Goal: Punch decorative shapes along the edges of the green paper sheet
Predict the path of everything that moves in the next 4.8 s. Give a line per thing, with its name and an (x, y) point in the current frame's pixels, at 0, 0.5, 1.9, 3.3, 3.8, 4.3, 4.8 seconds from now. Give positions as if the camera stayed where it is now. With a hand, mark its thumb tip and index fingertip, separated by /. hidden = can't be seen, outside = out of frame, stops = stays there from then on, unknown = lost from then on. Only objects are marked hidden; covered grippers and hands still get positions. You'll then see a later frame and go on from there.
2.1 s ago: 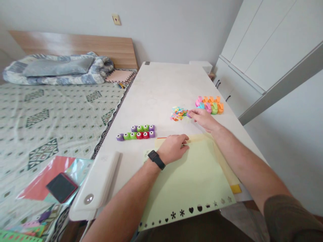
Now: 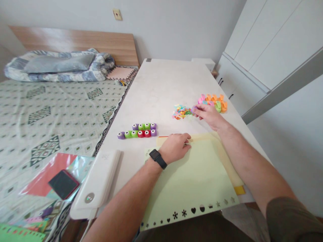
small purple craft punch: (194, 110) (217, 113) (212, 115) stops
small purple craft punch: (135, 127) (135, 127) (135, 127) (135, 127) (134, 127) (135, 112) (193, 126)
right hand: (192, 110)/(192, 109) (215, 115)/(217, 112) (210, 116)/(212, 113) (165, 119)/(167, 115) (134, 129)/(133, 125) (136, 111)/(138, 110) (195, 128)/(196, 123)

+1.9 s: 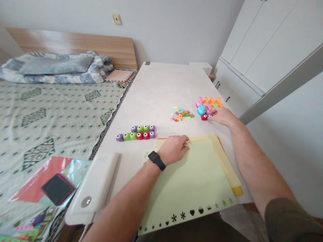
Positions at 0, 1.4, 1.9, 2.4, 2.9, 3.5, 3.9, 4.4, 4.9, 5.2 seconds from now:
small purple craft punch: (134, 129) (134, 129) (132, 129) (133, 114) (191, 129) (197, 139) (197, 143) stops
right hand: (208, 119)/(210, 115) (164, 122)/(166, 117) (132, 131)/(132, 127) (135, 114)/(137, 112) (193, 130)/(194, 125) (199, 144)/(194, 135) (200, 148)/(193, 139) stops

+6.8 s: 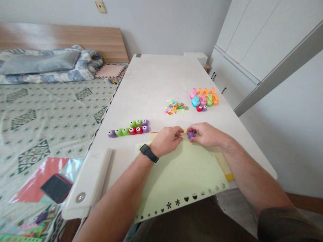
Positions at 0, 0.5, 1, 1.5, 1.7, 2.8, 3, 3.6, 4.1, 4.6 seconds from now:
small purple craft punch: (191, 135) (191, 135) (191, 135) (190, 136) (191, 135) (190, 135) (190, 134) (194, 125) (193, 122) (192, 121)
left hand: (181, 138)/(184, 134) (193, 145)/(189, 133) (198, 145)/(191, 135) (197, 142)/(191, 135) (197, 142)/(191, 135) (196, 144)/(190, 134) (195, 144)/(190, 130) (184, 138)/(186, 130) (183, 138)/(185, 131) (183, 138)/(185, 133)
right hand: (192, 140)/(188, 136) (192, 140)/(189, 137) (193, 141)/(189, 138) (192, 140)/(190, 138) (192, 140)/(190, 138) (191, 140)/(188, 137) (191, 140)/(187, 135) (193, 131)/(191, 126) (195, 119)/(191, 123) (194, 117)/(191, 122)

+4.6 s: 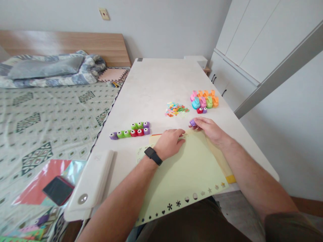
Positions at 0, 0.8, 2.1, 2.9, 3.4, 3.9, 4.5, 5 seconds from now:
small purple craft punch: (193, 123) (189, 120) (192, 118) (192, 122) (190, 124) (191, 123) (208, 111) (211, 110)
left hand: (184, 140)/(185, 135) (184, 141)/(185, 135) (183, 140)/(183, 134) (181, 140)/(184, 133) (180, 140)/(183, 135) (180, 140)/(178, 138) stops
right hand: (195, 119)/(191, 124) (191, 120)/(189, 121) (195, 117)/(192, 118) (193, 123)/(191, 122) (190, 127)/(189, 124) (190, 127)/(189, 124) (204, 116)/(207, 110) (210, 112)/(211, 108)

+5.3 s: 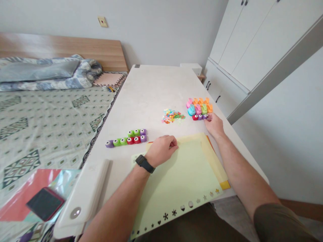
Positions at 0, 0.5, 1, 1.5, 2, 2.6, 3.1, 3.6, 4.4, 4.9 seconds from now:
light green paper sheet: (178, 182) (178, 181) (178, 177) (183, 176) (183, 178) stops
left hand: (176, 147)/(175, 147) (177, 145)/(176, 146) (179, 144)/(179, 145) (181, 145)/(182, 144) stops
right hand: (205, 119)/(207, 114) (198, 124)/(197, 121) (194, 130)/(187, 137) (187, 145)/(183, 143) (185, 146)/(183, 144) stops

